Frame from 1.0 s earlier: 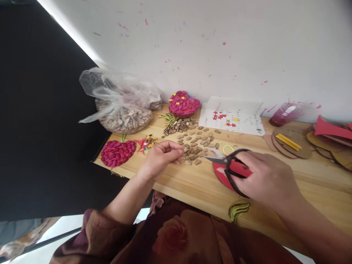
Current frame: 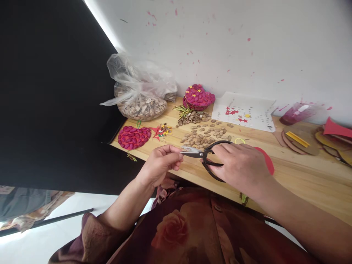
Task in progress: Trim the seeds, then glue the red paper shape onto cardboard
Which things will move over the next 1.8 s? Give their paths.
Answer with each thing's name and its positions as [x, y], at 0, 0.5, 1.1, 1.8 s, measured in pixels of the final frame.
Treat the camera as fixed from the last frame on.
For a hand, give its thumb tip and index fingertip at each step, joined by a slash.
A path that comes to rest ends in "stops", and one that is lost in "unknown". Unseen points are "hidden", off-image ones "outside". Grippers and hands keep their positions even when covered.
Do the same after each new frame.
left hand: [185, 156]/[181, 156] [183, 158]/[179, 158] [177, 154]/[173, 157] [180, 156]/[176, 158]
right hand: [207, 159]/[219, 157] [206, 162]/[215, 159] [198, 161]/[210, 158] [201, 161]/[210, 159]

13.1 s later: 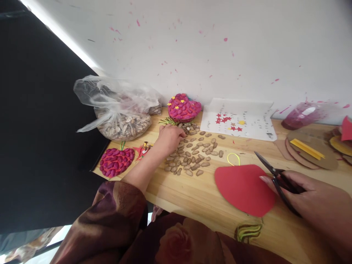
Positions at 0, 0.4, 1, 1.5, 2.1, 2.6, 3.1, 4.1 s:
black scissors: [276, 175] [275, 176] [278, 175] [213, 161] [191, 167] [171, 155] [159, 142] [279, 162]
small brown seed: hidden [181, 133] [188, 143] [199, 169] [184, 173] [164, 167] hidden hidden
left hand: [181, 137]/[184, 138] [181, 135]/[180, 133] [187, 145]/[188, 140] [198, 172]/[197, 165] [183, 178]/[181, 172] [164, 170]/[165, 165] [137, 152]/[137, 148] [185, 140]/[187, 142]
right hand: [265, 178]/[275, 182] [267, 180]/[275, 182] [265, 178]/[273, 179] [201, 177]/[208, 175] [184, 184]/[191, 183] [163, 173]/[168, 169] [148, 152]/[156, 152] [268, 168]/[272, 167]

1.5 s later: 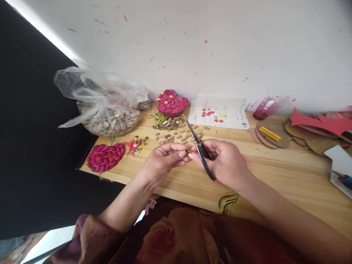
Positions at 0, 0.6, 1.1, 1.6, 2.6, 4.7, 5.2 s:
black scissors: [199, 144] [181, 151] [163, 143] [150, 133] [250, 144] hidden [246, 150]
small brown seed: [188, 152] [175, 157] [157, 155] hidden hidden hidden hidden
small brown seed: hidden hidden hidden hidden hidden [159, 121] [154, 130]
left hand: [187, 154]/[186, 149] [174, 161]/[173, 157] [157, 157]/[157, 154] [129, 143]/[128, 141] [174, 132]/[177, 134] [157, 124]/[159, 125] [151, 133]/[154, 134]
right hand: [190, 158]/[196, 157] [175, 166]/[181, 165] [155, 160]/[160, 157] [140, 143]/[148, 143] [243, 150]/[246, 149] unknown

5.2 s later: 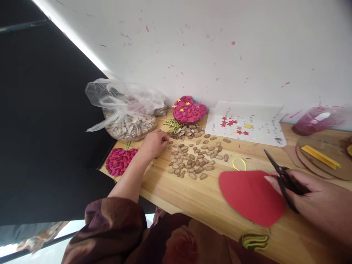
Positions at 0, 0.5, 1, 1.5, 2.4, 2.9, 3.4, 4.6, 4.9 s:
left hand: [165, 141]/[168, 142] [163, 139]/[167, 137] [169, 137]/[168, 136] [170, 135]/[172, 133] [172, 138]/[173, 137] [174, 139]/[175, 140] [171, 137]/[173, 138] [185, 136]/[186, 136] [188, 134]/[190, 135]

